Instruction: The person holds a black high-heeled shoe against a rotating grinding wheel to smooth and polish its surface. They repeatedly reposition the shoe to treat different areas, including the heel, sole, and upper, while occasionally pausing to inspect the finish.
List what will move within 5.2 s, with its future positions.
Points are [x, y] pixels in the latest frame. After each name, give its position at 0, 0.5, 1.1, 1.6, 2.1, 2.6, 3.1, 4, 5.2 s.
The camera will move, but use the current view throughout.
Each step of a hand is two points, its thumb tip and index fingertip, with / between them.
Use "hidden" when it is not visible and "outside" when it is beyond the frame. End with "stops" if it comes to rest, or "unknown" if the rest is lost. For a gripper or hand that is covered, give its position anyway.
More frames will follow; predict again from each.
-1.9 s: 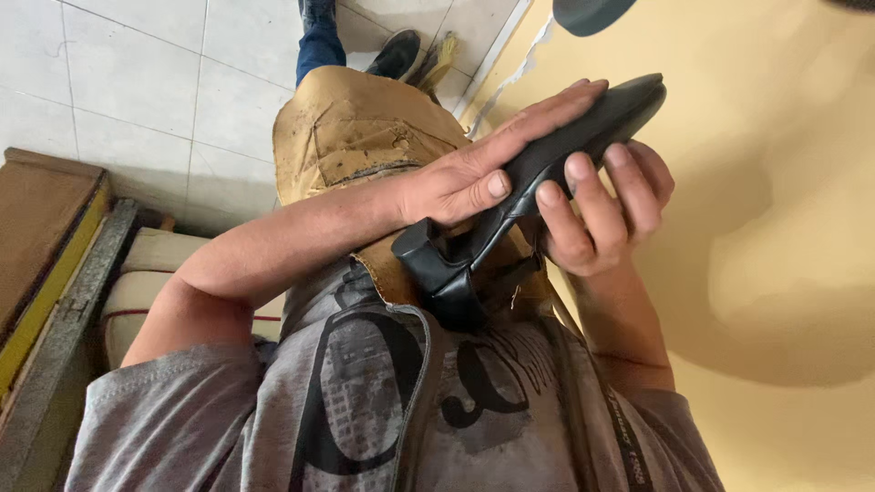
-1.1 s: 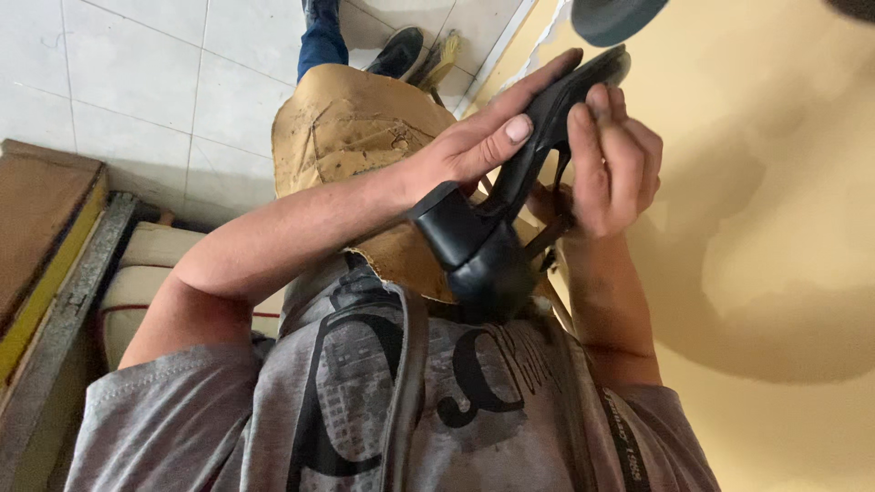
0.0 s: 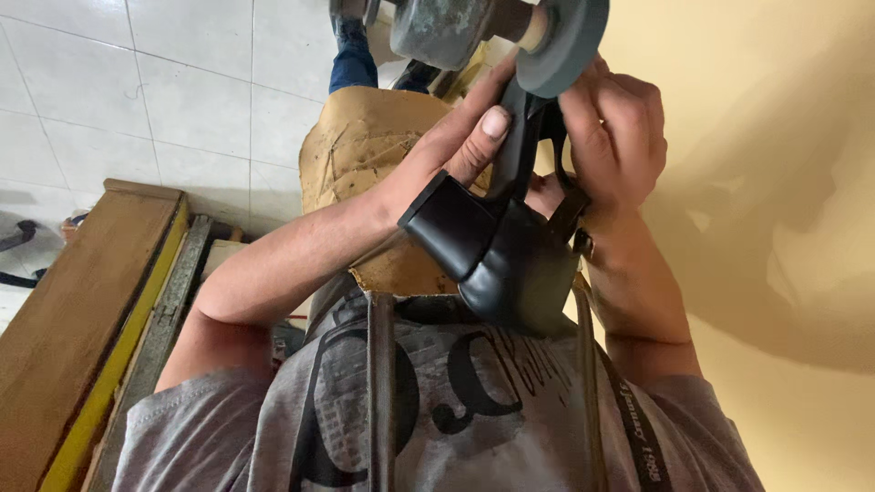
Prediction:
black high-heeled shoe: [511, 184] [520, 183] [530, 183] [535, 180] [536, 186] [535, 196] [542, 193] [540, 208] [553, 204]
left hand: [503, 117]/[521, 50] [503, 115]/[521, 50] [507, 106]/[520, 43] [511, 105]/[524, 44] [506, 121]/[521, 59] [508, 131]/[518, 64] [511, 123]/[510, 58] [520, 152]/[530, 72] [527, 137]/[524, 67]
right hand: [547, 152]/[560, 68] [540, 151]/[566, 69] [563, 170]/[563, 76] [559, 146]/[566, 74] [571, 191]/[560, 88] [564, 188]/[557, 94] [545, 119]/[563, 87] [551, 161]/[576, 104] [547, 135]/[574, 100]

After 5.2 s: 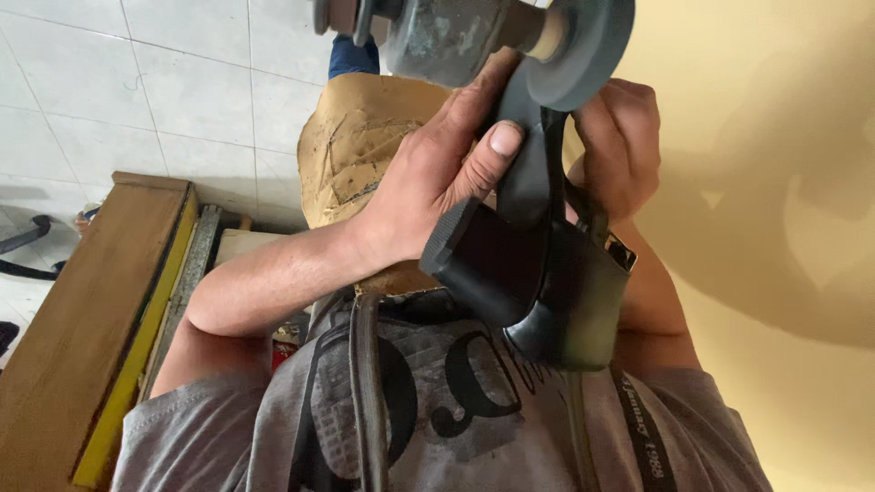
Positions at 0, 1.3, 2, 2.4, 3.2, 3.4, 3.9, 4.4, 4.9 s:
black high-heeled shoe: [541, 202] [542, 206] [535, 216] [524, 216] [530, 205] [532, 204] [523, 199] [526, 197] [535, 185]
left hand: [507, 131]/[507, 47] [508, 143]/[506, 55] [512, 172]/[524, 67] [505, 197]/[525, 88] [505, 223]/[547, 110] [508, 224]/[550, 108] [500, 222]/[532, 101] [507, 207]/[528, 47] [519, 194]/[523, 24]
right hand: [532, 126]/[563, 83] [524, 145]/[566, 89] [563, 200]/[571, 119] [557, 161]/[568, 148] [560, 204]/[553, 190] [564, 194]/[556, 195] [537, 186]/[551, 180] [550, 163]/[559, 144] [560, 142]/[576, 123]

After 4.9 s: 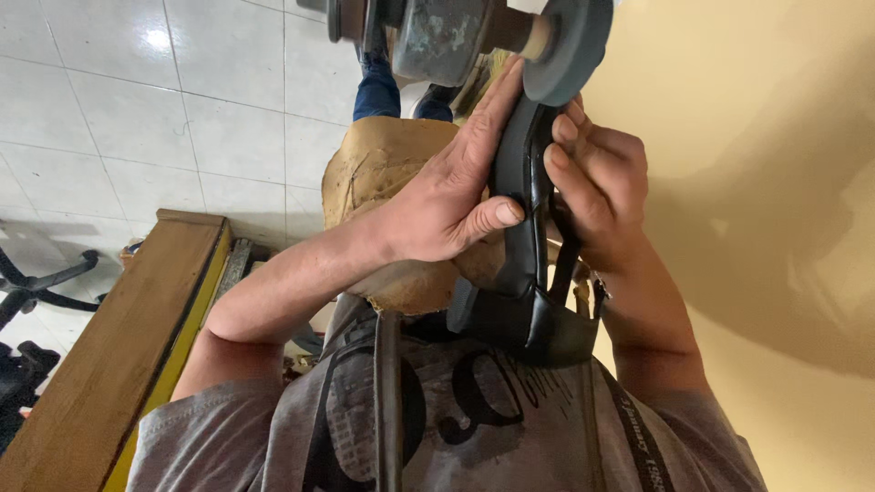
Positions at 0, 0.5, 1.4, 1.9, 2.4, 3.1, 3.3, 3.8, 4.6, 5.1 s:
black high-heeled shoe: [529, 208] [540, 211] [549, 211] [557, 209] [558, 212] [558, 207] [562, 208] [553, 213] [546, 238] [534, 256]
left hand: [514, 215]/[513, 76] [525, 209]/[502, 73] [531, 188]/[499, 72] [536, 175]/[505, 74] [538, 186]/[505, 75] [536, 172]/[501, 77] [539, 177]/[508, 76] [539, 213]/[513, 75] [536, 267]/[562, 140] [514, 195]/[539, 121]
right hand: [552, 170]/[561, 154] [556, 167]/[562, 141] [556, 168]/[567, 116] [556, 155]/[568, 111] [558, 162]/[572, 115] [552, 144]/[567, 107] [557, 149]/[566, 103] [571, 154]/[579, 141] [567, 231]/[557, 231] [545, 215]/[547, 203]

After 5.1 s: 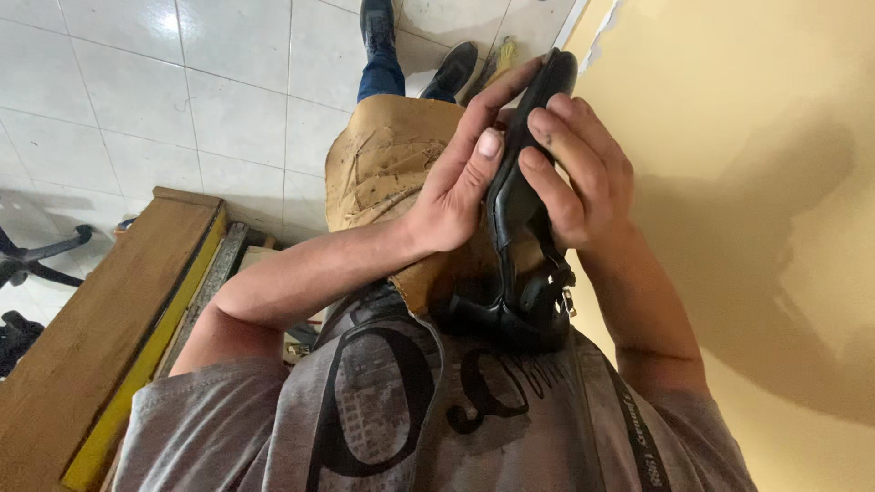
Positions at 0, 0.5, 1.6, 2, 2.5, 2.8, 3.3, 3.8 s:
black high-heeled shoe: [514, 212] [504, 192] [514, 176] [515, 171] [526, 165] [528, 163] [531, 150] [535, 142]
left hand: [493, 140]/[526, 70] [477, 107]/[502, 35] [485, 76]/[492, 3] [488, 64]/outside [498, 51]/outside [502, 44]/outside [500, 27]/outside [501, 18]/outside
right hand: [528, 171]/[529, 154] [527, 145]/[529, 133] [537, 102]/[531, 122] [539, 91]/[530, 112] [544, 75]/[556, 124] [546, 73]/[565, 126] [536, 76]/[554, 56] [533, 69]/[550, 42]

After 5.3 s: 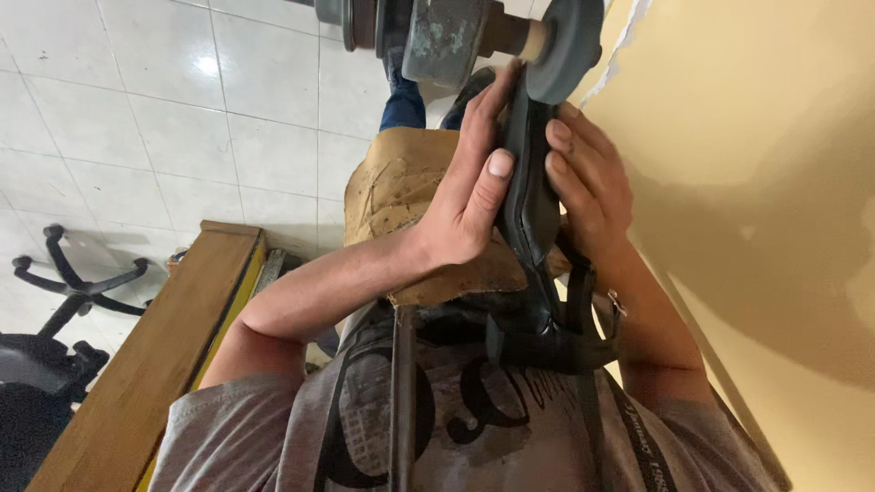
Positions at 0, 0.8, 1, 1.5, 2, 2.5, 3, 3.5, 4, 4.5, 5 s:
black high-heeled shoe: [533, 219] [537, 214] [538, 209] [536, 208] [535, 203] [540, 194] [544, 181] [538, 193] [569, 234] [675, 323] [702, 402]
left hand: [500, 159]/[509, 69] [507, 147]/[517, 62] [503, 143]/[511, 60] [502, 140]/[492, 76] [501, 128]/[495, 64] [506, 102]/[505, 25] [503, 89]/[501, 13] [501, 102]/[502, 25] [550, 179]/[574, 98] [683, 302]/[756, 230] [682, 448]/[783, 365]
right hand: [547, 186]/[554, 157] [549, 173]/[562, 151] [554, 171]/[554, 145] [549, 181]/[551, 138] [543, 168]/[555, 130] [546, 156]/[556, 117] [549, 117]/[539, 116] [531, 164]/[544, 99] [582, 210]/[595, 185] [708, 277]/[717, 308] [734, 323]/[739, 390]

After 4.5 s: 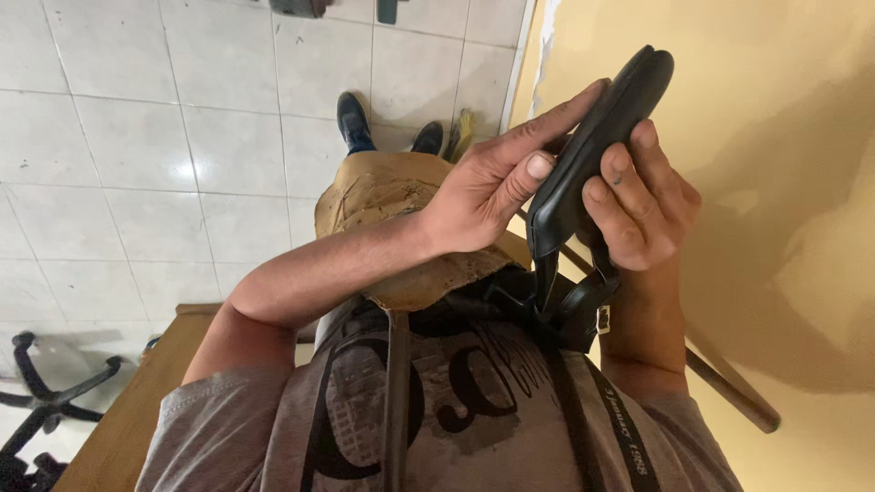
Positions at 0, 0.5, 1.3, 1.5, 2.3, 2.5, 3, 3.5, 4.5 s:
black high-heeled shoe: [563, 205] [603, 269] [543, 262] [509, 244] [425, 186] [419, 179] [417, 160] [421, 154] [420, 146]
left hand: [547, 163]/[587, 94] [574, 286]/[629, 184] [518, 273]/[513, 172] [490, 257]/[478, 170] [387, 176]/[402, 87] [392, 156]/[395, 76] [388, 148]/[392, 68] [392, 128]/[391, 50] [390, 108]/[389, 37]
right hand: [590, 173]/[593, 184] [624, 208]/[630, 249] [577, 249]/[541, 146] [503, 215]/[492, 133] [432, 159]/[443, 80] [425, 149]/[433, 72] [422, 131]/[440, 54] [427, 109]/[432, 41] [424, 88]/[426, 33]

